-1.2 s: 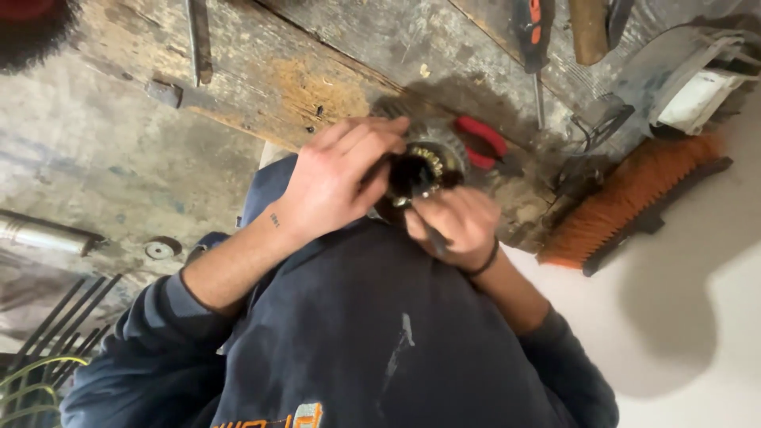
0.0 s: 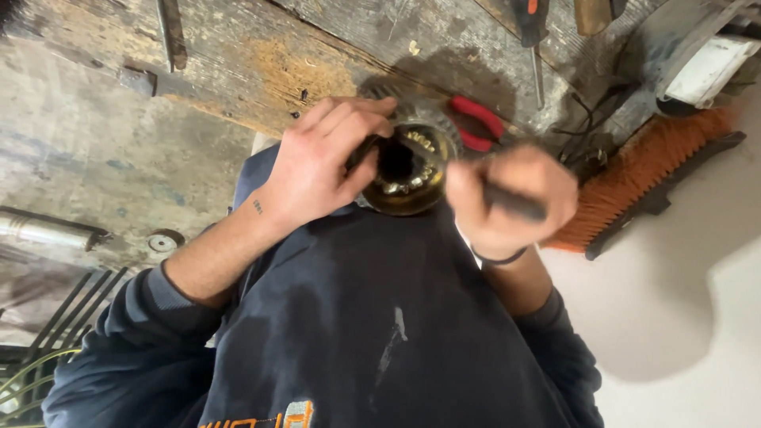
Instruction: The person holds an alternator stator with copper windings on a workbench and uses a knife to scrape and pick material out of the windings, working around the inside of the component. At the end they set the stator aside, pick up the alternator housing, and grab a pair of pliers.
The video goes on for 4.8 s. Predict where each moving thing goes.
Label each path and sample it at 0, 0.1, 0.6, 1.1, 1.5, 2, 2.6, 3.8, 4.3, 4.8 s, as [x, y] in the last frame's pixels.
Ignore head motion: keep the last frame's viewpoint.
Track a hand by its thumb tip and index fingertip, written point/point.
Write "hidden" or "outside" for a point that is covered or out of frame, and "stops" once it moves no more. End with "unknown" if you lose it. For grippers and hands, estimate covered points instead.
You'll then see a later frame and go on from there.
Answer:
thin knife with dark handle: [485, 191] [523, 127] [564, 206] [492, 198] [485, 193] stops
black and orange screwdriver: [533, 29] [533, 29] [533, 29] [533, 29] [533, 29] [598, 94] [466, 242] [486, 113] [480, 232] [453, 243]
left hand: [368, 154]/[381, 130] [368, 154]/[381, 131] [378, 158]/[388, 132] [396, 154]/[419, 104] [392, 149]/[415, 101] [389, 150]/[425, 96] [390, 152]/[425, 96] [394, 148]/[425, 94] [388, 141]/[425, 92] [389, 140]/[423, 88]
right hand: [456, 168]/[491, 175] [480, 124]/[505, 140] [591, 198]/[583, 194] [491, 166]/[508, 171] [517, 107]/[546, 98] [550, 109]/[575, 94] [434, 223]/[465, 212] [437, 116]/[457, 113] [435, 209]/[463, 201] [415, 212]/[434, 208]

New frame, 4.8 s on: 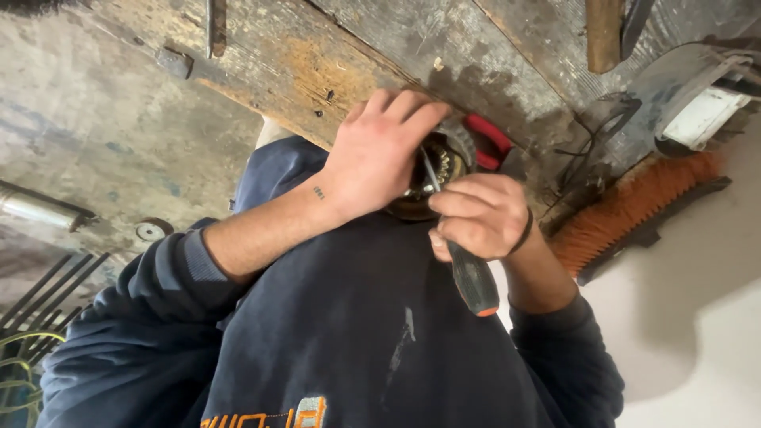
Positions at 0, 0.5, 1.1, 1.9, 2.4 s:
black and orange screwdriver: [463, 252] [485, 153] [558, 148] [534, 109] [517, 112]
left hand: [405, 150]/[445, 105] [404, 154]/[445, 108] [415, 154]/[446, 110] [420, 204]/[446, 157] [421, 230]/[463, 194]
right hand: [427, 220]/[446, 217] [445, 145]/[462, 143] [536, 155]/[553, 147] [513, 135]/[533, 125] [472, 166]/[504, 132]

